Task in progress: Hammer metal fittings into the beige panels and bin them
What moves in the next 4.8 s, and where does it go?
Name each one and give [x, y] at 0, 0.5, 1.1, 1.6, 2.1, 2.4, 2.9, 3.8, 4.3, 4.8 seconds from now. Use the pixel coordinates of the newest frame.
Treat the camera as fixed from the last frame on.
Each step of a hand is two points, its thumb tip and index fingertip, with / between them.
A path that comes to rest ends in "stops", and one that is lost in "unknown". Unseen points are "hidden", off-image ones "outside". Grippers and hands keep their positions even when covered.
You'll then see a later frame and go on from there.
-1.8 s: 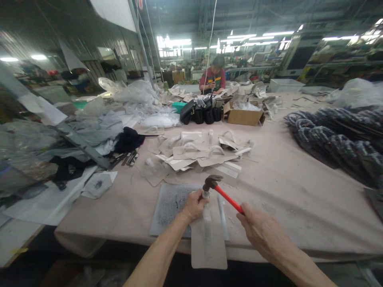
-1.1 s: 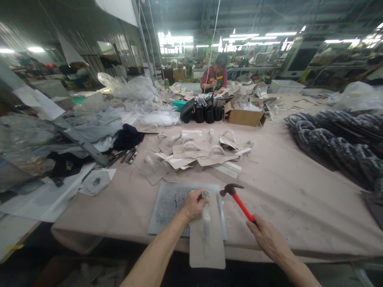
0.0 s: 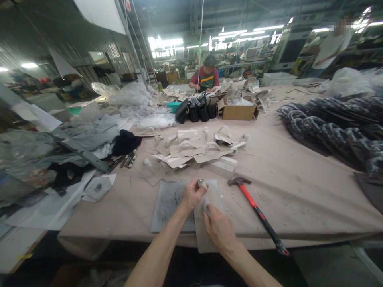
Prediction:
red-handled claw hammer: [256, 208] [251, 201] [248, 207] [229, 192] [231, 195] [247, 201] stops
metal punch tool: [200, 184] [198, 186] [202, 187] [204, 191] [204, 189] [203, 190] [188, 184] [182, 192] [184, 191] [179, 191]
beige panel with handle: [224, 166] [224, 166] [224, 166] [224, 166] [224, 166] [224, 166] [224, 166] [224, 166] [218, 165] [205, 211]
left hand: [207, 188]/[205, 184] [204, 188]/[203, 185] [206, 191]/[205, 187] [207, 194]/[208, 191] [207, 194]/[209, 190] [207, 194]/[208, 190] [193, 185]/[191, 182] [187, 192]/[186, 189] stops
right hand: [207, 213]/[206, 212] [242, 203]/[245, 201] [243, 205]/[243, 209] [236, 198]/[242, 205] [237, 209]/[241, 214] [249, 208]/[249, 207] unknown

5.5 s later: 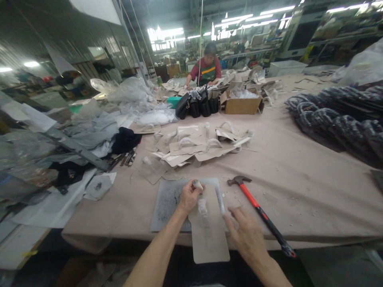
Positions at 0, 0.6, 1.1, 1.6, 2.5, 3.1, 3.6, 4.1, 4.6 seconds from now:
red-handled claw hammer: [256, 206] [251, 203] [245, 190] [263, 156] [256, 205] stops
metal punch tool: [196, 184] [197, 185] [201, 187] [201, 188] [202, 189] [182, 172] [194, 178] [197, 182] [201, 184]
beige panel with handle: [208, 224] [208, 223] [207, 224] [206, 223] [208, 228] [202, 216] [213, 220] [208, 222] [208, 223]
left hand: [203, 187]/[202, 185] [203, 188]/[203, 186] [204, 192]/[206, 191] [203, 193]/[205, 194] [206, 193]/[205, 189] [190, 173]/[187, 172] [202, 181]/[200, 177] [205, 186]/[203, 183] [206, 189]/[206, 187]
right hand: [226, 216]/[227, 211] [255, 210]/[257, 211] [241, 195]/[245, 204] [247, 184]/[250, 190] [213, 220]/[203, 215] [213, 208]/[208, 210] [210, 203]/[211, 207] [212, 204]/[212, 204] [255, 208]/[256, 209]

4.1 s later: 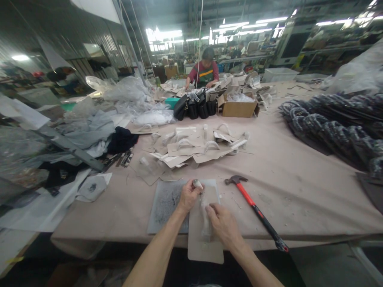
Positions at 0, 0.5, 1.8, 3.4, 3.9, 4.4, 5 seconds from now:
red-handled claw hammer: [253, 205] [251, 203] [235, 197] [253, 202] stops
metal punch tool: [196, 183] [199, 185] [202, 190] hidden [176, 193] [173, 195] [195, 187]
beige panel with handle: [211, 152] [211, 152] [211, 152] [211, 152] [209, 177] [207, 214] [209, 229]
left hand: [203, 187]/[201, 184] [204, 190]/[205, 188] [205, 194]/[207, 192] [176, 194]/[179, 194] [180, 195]/[179, 191] [179, 195]/[177, 191] [202, 191]/[202, 188]
right hand: [210, 204]/[210, 205] [251, 209]/[252, 210] [241, 206]/[243, 211] [156, 202]/[151, 193] unknown

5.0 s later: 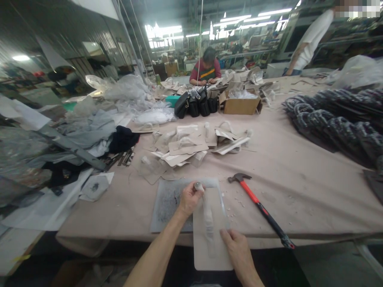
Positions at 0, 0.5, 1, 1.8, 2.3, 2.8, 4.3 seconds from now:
red-handled claw hammer: [256, 201] [256, 201] [256, 200] [231, 200] [235, 208] [251, 197] [250, 196]
metal punch tool: [197, 187] [200, 188] [201, 188] [205, 191] [204, 193] [204, 192] [200, 183]
left hand: [204, 190]/[204, 187] [206, 192]/[205, 189] [206, 192]/[206, 189] [207, 197]/[209, 194] [207, 198]/[211, 192] [209, 198]/[209, 195] [208, 188]/[206, 185]
right hand: [223, 228]/[226, 243] [229, 225]/[231, 239] [261, 210]/[264, 211] [242, 211]/[250, 219] [243, 221]/[249, 229] [234, 214]/[222, 200] [242, 201]/[247, 197]

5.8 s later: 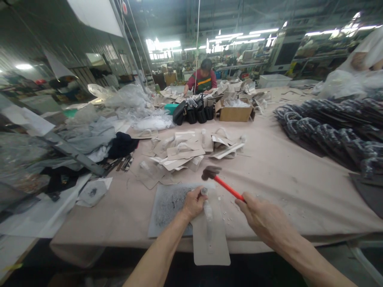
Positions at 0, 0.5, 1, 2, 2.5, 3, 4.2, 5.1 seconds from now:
red-handled claw hammer: [230, 190] [230, 198] [237, 197] [237, 197] [237, 197] [237, 197] [237, 197] [242, 205]
metal punch tool: [203, 192] [203, 191] [204, 192] [178, 193] [179, 194] [180, 193] [184, 189] [194, 190]
beige panel with handle: [210, 228] [210, 226] [212, 229] [211, 201] hidden hidden hidden outside
beige panel with handle: [228, 151] [228, 151] [228, 151] [228, 151] [228, 151] hidden [205, 228] [204, 227]
left hand: [205, 196]/[207, 195] [206, 197]/[208, 194] [208, 196]/[208, 194] [182, 196]/[182, 192] [183, 195]/[182, 190] [185, 194]/[182, 190] [191, 192]/[190, 188] [198, 194]/[199, 191]
right hand: [237, 200]/[245, 208] [238, 211]/[241, 216] [220, 214]/[207, 203] [218, 193]/[220, 195] unknown

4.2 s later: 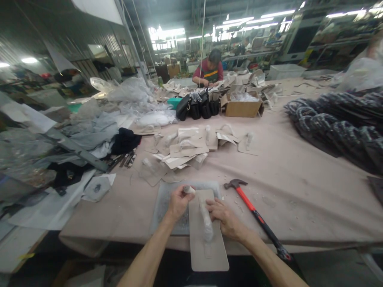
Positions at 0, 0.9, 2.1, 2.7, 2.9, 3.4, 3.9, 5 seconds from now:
red-handled claw hammer: [253, 209] [247, 210] [231, 202] [252, 206] [252, 206] [252, 206] [252, 206] [231, 197]
metal punch tool: [187, 190] [197, 190] [200, 194] [197, 190] [182, 181] [192, 187] [200, 188] [205, 192]
left hand: [194, 193]/[193, 188] [201, 195]/[202, 191] [202, 200]/[205, 197] [202, 194]/[200, 190] [191, 182]/[188, 180] [200, 191]/[199, 188] [206, 193]/[206, 190] [207, 197]/[209, 195]
right hand: [219, 223]/[209, 224] [247, 216]/[248, 216] [235, 211]/[239, 217] [209, 233]/[202, 230] [209, 216]/[204, 214] [202, 211]/[206, 199] [230, 205]/[234, 198] [236, 206]/[241, 213]

